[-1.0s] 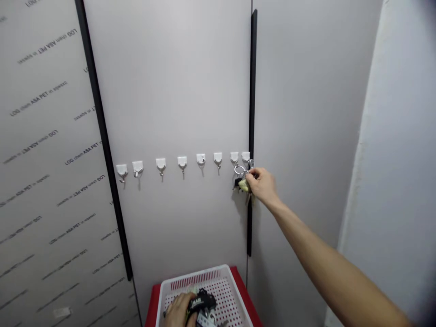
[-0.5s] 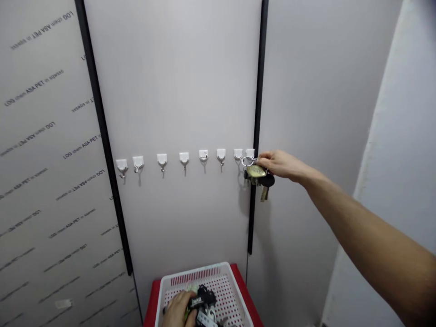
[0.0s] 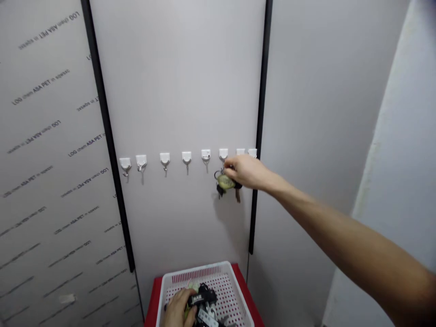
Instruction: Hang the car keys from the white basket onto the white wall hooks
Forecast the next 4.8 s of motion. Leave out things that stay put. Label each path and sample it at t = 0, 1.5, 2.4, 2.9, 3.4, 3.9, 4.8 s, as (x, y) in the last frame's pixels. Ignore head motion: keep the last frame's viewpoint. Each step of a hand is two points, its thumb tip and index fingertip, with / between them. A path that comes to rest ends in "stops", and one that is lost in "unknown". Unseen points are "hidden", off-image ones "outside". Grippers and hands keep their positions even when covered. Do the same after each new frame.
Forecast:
dark key fob with silver carabiner: hidden hidden hidden (223, 288) (221, 285) (219, 283) (254, 192)
keys with brass oval pendant: (226, 183) (222, 310) stops
left hand: (191, 308)/(196, 294) (198, 194)/(208, 223) (184, 303)/(186, 293) (210, 306)/(212, 293) (222, 299)/(225, 285) (214, 267)/(215, 270) (252, 210)/(255, 197)
right hand: (228, 171)/(228, 174) (233, 191)/(229, 218) (218, 312)/(214, 305) (222, 275)/(228, 282) (222, 273)/(224, 278) (218, 273)/(219, 267) (256, 180)/(253, 183)

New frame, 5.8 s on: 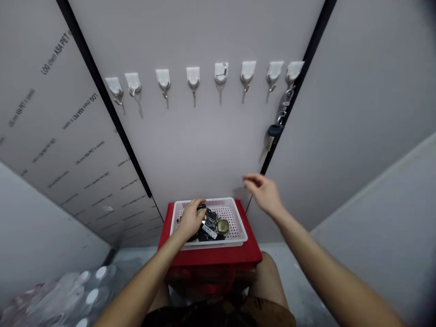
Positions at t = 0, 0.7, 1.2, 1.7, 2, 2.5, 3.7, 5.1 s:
black strap keychain with neon yellow tag: (206, 227) (195, 213) (191, 219) (198, 210) (223, 188) (269, 144) (258, 153) (258, 153)
black keys with round fob: hidden hidden hidden hidden hidden hidden (207, 215) (202, 202)
left hand: (203, 209)/(207, 202) (194, 218)/(195, 206) (187, 207)/(187, 202) (204, 199)/(204, 189) (223, 174)/(226, 164) (274, 113)/(274, 109) (195, 224)/(199, 218) (203, 205)/(204, 199)
right hand: (247, 182)/(243, 179) (214, 225)/(210, 220) (212, 220)/(209, 218) (206, 184)/(204, 193) (227, 156)/(225, 161) (286, 84)/(280, 93) (211, 215)/(210, 209) (208, 207)/(201, 205)

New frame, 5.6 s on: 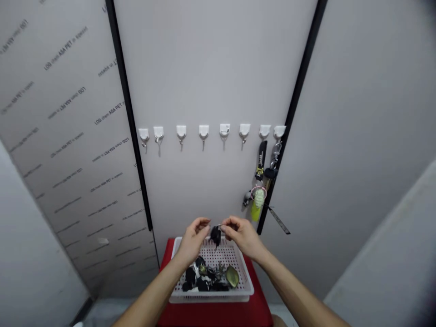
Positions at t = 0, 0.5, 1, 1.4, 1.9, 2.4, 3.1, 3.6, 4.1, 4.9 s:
black keys with round fob: (216, 235) (241, 154) stops
black keys with oval fob: hidden hidden hidden hidden (196, 267) (192, 247) (202, 233) (223, 170) (219, 137) (223, 158)
left hand: (210, 228)/(211, 223) (243, 156)/(239, 150) (224, 198)/(223, 188) (186, 275)/(193, 268) (193, 278)/(191, 266) (195, 253)/(192, 246) (203, 240)/(203, 231) (219, 177)/(218, 168) (220, 143)/(220, 143) (207, 208)/(208, 202)
right hand: (222, 227)/(222, 231) (251, 143)/(250, 142) (251, 168)/(248, 158) (206, 273)/(201, 267) (210, 271)/(205, 264) (206, 265)/(200, 255) (217, 233)/(214, 238) (233, 161)/(228, 162) (229, 124)/(223, 128) (223, 200)/(218, 197)

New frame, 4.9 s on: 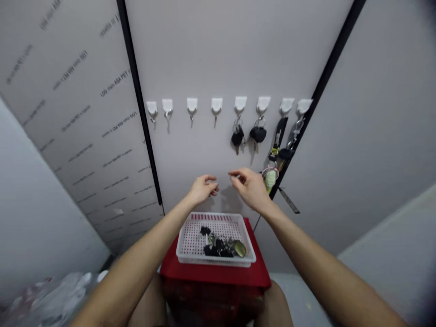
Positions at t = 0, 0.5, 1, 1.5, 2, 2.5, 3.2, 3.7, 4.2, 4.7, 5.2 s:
keys with brass oval pendant: (239, 248) (226, 243) (216, 239) (217, 232) (219, 158) (215, 147) stops
small black-headed keys: (205, 232) (205, 232) (205, 232) (205, 232) (205, 232) (205, 232) (205, 232) (203, 230) (198, 228) (188, 150) (190, 130)
left hand: (216, 187)/(217, 182) (209, 249)/(212, 239) (208, 243)/(210, 236) (220, 222)/(224, 220) (218, 140)/(219, 149) (215, 133)/(217, 139) (202, 243)/(206, 235) (202, 241)/(204, 237) (200, 233)/(199, 218) (192, 153)/(191, 163) (192, 133)/(192, 139)
right hand: (233, 179)/(228, 177) (221, 242)/(219, 238) (224, 232)/(218, 228) (221, 213)/(216, 210) (226, 132)/(220, 129) (223, 123)/(216, 121) (214, 249)/(210, 244) (204, 228)/(203, 227) (202, 225)/(199, 228) (194, 145)/(192, 145) (194, 120)/(189, 120)

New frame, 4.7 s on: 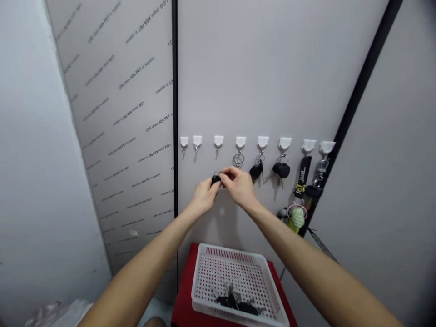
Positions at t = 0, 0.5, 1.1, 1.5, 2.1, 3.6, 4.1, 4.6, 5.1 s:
small black-headed keys: (216, 180) (216, 160) stops
bunch of several black-headed keys: (228, 301) (228, 301) (228, 301) (228, 301) (223, 290) (211, 225) (193, 157) (194, 161) (196, 161)
left hand: (219, 183)/(218, 192) (218, 164)/(217, 169) (215, 174)/(215, 180) (220, 281)/(220, 273) (222, 283)/(224, 284) (198, 228)/(202, 222) (194, 159)/(195, 161) (193, 165)/(194, 170) (213, 264)/(215, 260)
right hand: (222, 176)/(219, 175) (221, 153)/(216, 152) (224, 158)/(219, 155) (236, 289)/(229, 278) (236, 280)/(229, 282) (213, 216)/(215, 219) (197, 149)/(194, 148) (202, 156)/(196, 153) (248, 305)/(238, 292)

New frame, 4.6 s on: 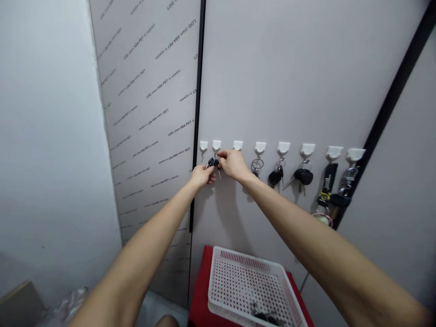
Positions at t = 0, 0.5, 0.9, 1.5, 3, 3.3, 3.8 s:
black car keys on ring: (266, 317) (266, 317) (255, 301) (236, 255) (207, 167) stops
left hand: (214, 169)/(215, 173) (231, 268)/(233, 264) (249, 306)/(250, 297) (229, 246)/(232, 248) (200, 165)/(201, 165) (203, 192)/(202, 186) (265, 186)/(240, 150)
right hand: (223, 161)/(217, 157) (269, 315)/(257, 300) (259, 303)/(264, 312) (244, 263)/(244, 269) (236, 210)/(230, 211) (253, 232)/(246, 225) (271, 188)/(295, 155)

